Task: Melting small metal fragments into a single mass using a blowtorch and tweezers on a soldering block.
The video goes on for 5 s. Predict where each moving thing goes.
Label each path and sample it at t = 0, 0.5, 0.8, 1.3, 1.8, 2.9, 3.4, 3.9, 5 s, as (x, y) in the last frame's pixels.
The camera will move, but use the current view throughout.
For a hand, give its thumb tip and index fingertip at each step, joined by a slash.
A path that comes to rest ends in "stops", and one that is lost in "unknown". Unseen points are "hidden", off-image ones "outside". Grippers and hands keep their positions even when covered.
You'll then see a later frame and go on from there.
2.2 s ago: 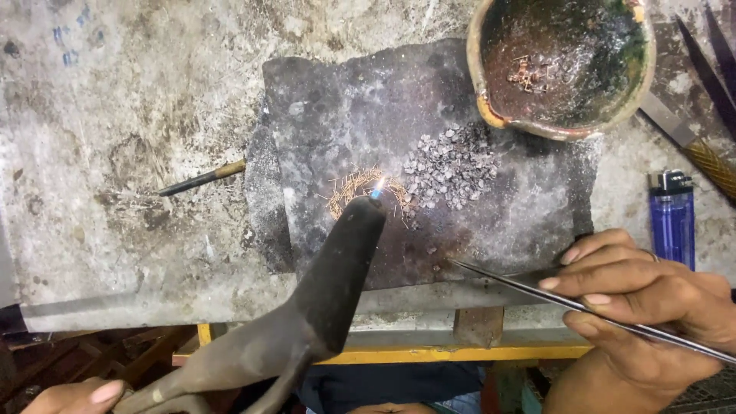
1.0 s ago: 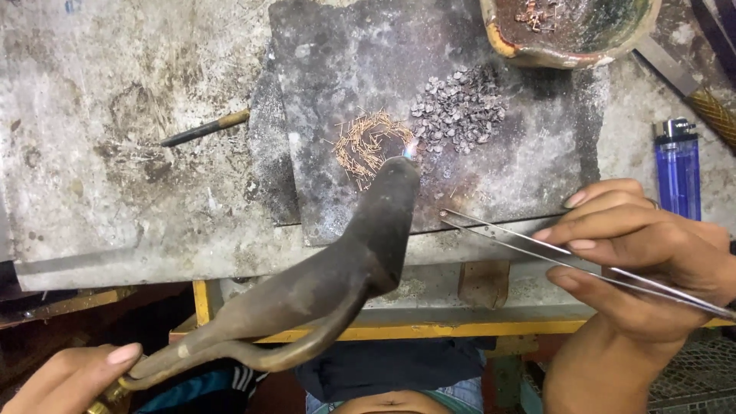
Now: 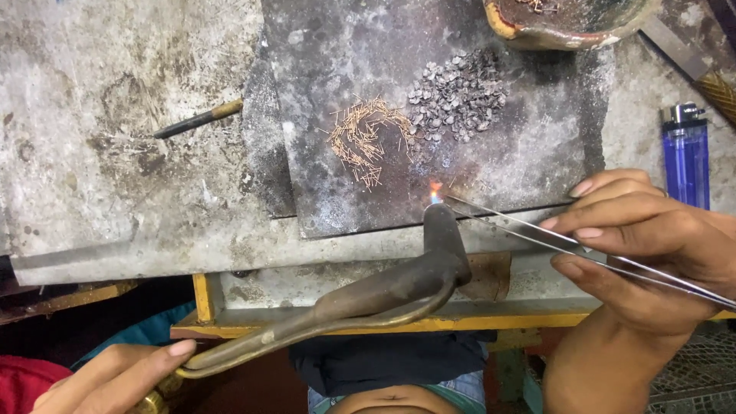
gas blowtorch with brass handle: (351, 304) (359, 342) (351, 354) (338, 371) (343, 369) (350, 361) (343, 371) (318, 348) (300, 316)
long steel tweezers: (598, 255) (595, 255) (597, 251) (598, 245) (596, 251) (599, 253) (594, 256) (643, 227) (618, 256)
left hand: (157, 384)/(191, 346) (156, 393)/(183, 360) (148, 412)/(164, 371) (140, 373)/outside (142, 400)/(143, 387) (127, 408)/(156, 355) (121, 367)/(116, 384) (139, 376)/(123, 388) outside/(134, 380)
right hand: (556, 253)/(592, 242) (548, 255)/(587, 242) (557, 251)/(594, 242) (575, 248)/(620, 236) (556, 253)/(596, 240) (558, 260)/(588, 246) (554, 259)/(583, 249) (685, 204)/(697, 226) (563, 250)/(602, 247)

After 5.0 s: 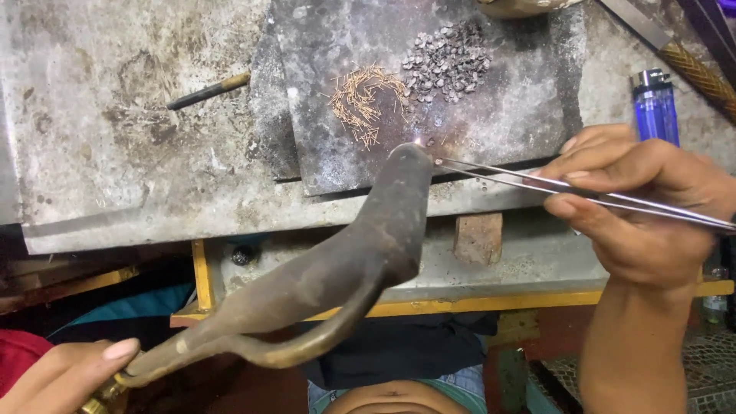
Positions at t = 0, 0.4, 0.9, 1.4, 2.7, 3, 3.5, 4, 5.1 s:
gas blowtorch with brass handle: (299, 290) (305, 288) (311, 255) (311, 251) (342, 265) (345, 256) (355, 248) (356, 250) (356, 256)
long steel tweezers: (592, 195) (591, 195) (622, 151) (614, 147) (607, 178) (601, 179) (600, 179) (593, 181) (593, 181)
left hand: (130, 408)/(137, 345) (143, 409)/(144, 340) (129, 405)/(156, 326) (125, 391)/(149, 323) (122, 366)/(191, 319) (127, 348)/(198, 309) (138, 339)/(206, 301) (140, 339)/(204, 299) (141, 343)/(210, 305)
right hand: (543, 197)/(578, 188) (537, 201)/(576, 187) (646, 148)/(644, 138) (591, 124)/(615, 148) (589, 184)/(622, 179) (577, 187)/(608, 180) (581, 190)/(612, 176) (583, 192)/(608, 174) (586, 194)/(606, 176)

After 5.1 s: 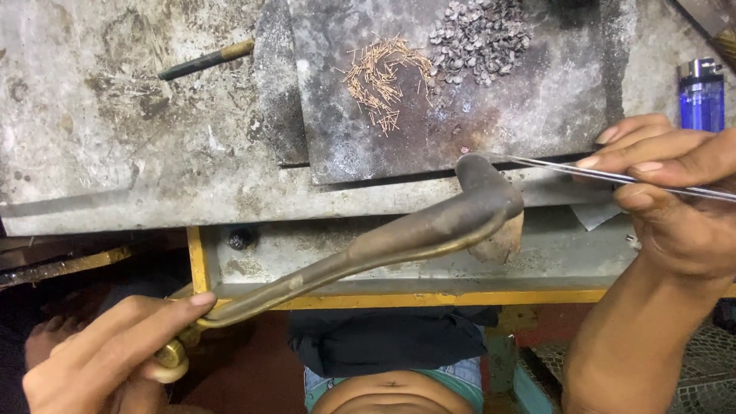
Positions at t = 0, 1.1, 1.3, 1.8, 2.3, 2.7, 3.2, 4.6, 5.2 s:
gas blowtorch with brass handle: (368, 250) (371, 248) (368, 247) (366, 245) (366, 245) (366, 245) (356, 257) (298, 219) hidden
long steel tweezers: (633, 179) (628, 181) (627, 182) (626, 182) (626, 181) (626, 182) (626, 185) outside outside
left hand: (133, 341)/(209, 300) (139, 340)/(213, 293) (141, 331)/(211, 292) (143, 336)/(214, 293) (150, 326)/(213, 293) (136, 338)/(214, 291) (149, 374)/(194, 305) (143, 368)/(163, 288) unknown
right hand: (623, 193)/(649, 174) (619, 192)/(644, 176) (619, 193)/(643, 178) (619, 194)/(646, 177) (616, 194)/(647, 176) (615, 195)/(645, 179) (615, 198)/(646, 181) outside outside

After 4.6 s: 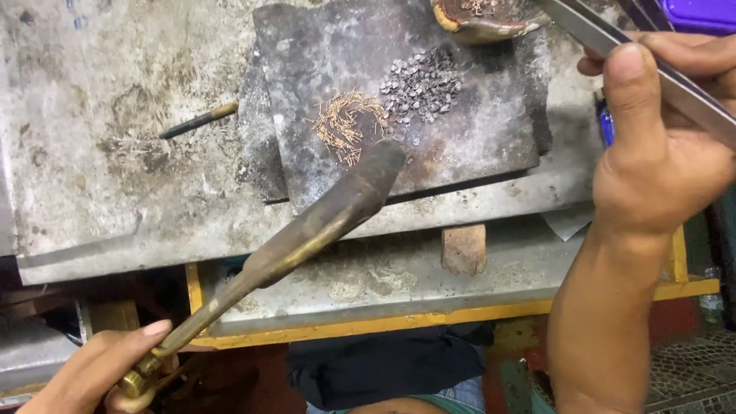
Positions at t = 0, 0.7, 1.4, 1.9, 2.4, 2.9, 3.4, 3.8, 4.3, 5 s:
gas blowtorch with brass handle: (287, 251) hidden hidden (255, 238) (293, 251) (321, 265) (324, 270) (313, 269) (300, 267) (292, 264)
long steel tweezers: (655, 75) (657, 160) (595, 178) (562, 191) (550, 195) (554, 200) (559, 199) (596, 176) stops
right hand: (633, 49)/(661, 54) (642, 161)/(654, 151) (549, 189)/(582, 170) (514, 198)/(548, 185) (503, 198)/(529, 185) (507, 209)/(534, 188) (512, 212)/(540, 189) (580, 156)/(607, 170) (569, 150)/(597, 172) (566, 152)/(591, 177)

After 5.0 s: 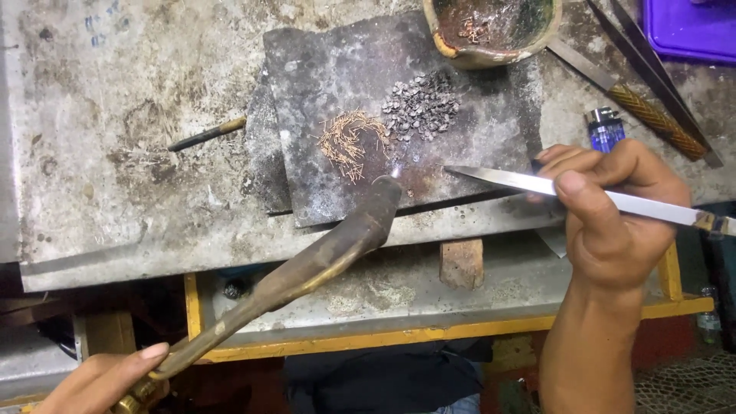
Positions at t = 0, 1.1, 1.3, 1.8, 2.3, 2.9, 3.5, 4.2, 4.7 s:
gas blowtorch with brass handle: (293, 278) (287, 275) (291, 275) (325, 290) (331, 292) (332, 296) (332, 297) (334, 291) (333, 289)
long steel tweezers: (592, 195) (577, 62) (621, 127) (563, 215) (562, 217) (555, 218) (556, 218) (552, 217) (550, 217)
left hand: outside/(165, 346) outside/(162, 343) outside/(162, 341) outside/(189, 350) (175, 413)/(198, 344) outside/(197, 347) outside/(196, 345) (189, 413)/(202, 339) (157, 411)/(200, 341)
right hand: (564, 173)/(589, 197) (510, 83)/(539, 118) (527, 113)/(576, 137) (528, 224)/(554, 216) stops

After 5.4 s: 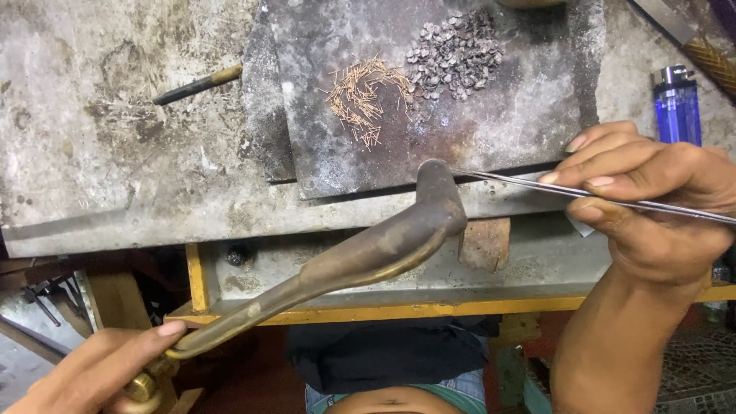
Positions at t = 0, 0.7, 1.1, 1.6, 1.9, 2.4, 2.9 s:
gas blowtorch with brass handle: (333, 269) (316, 268) (300, 266) (288, 251) (290, 244) (279, 229) (267, 221)
long steel tweezers: (604, 197) (606, 197) (614, 198) (623, 202) (636, 205) (707, 161) outside
left hand: (149, 404)/(180, 325) (137, 396)/(161, 328) (131, 402)/(151, 331) (127, 401)/(143, 325) (128, 398)/(145, 326) (140, 386)/(147, 309) (146, 379)/(143, 306)
right hand: (572, 208)/(605, 197) (571, 204)/(608, 197) (568, 207)/(597, 193) (566, 208)/(602, 194) (568, 210)/(605, 194) (670, 158)/(702, 161) outside

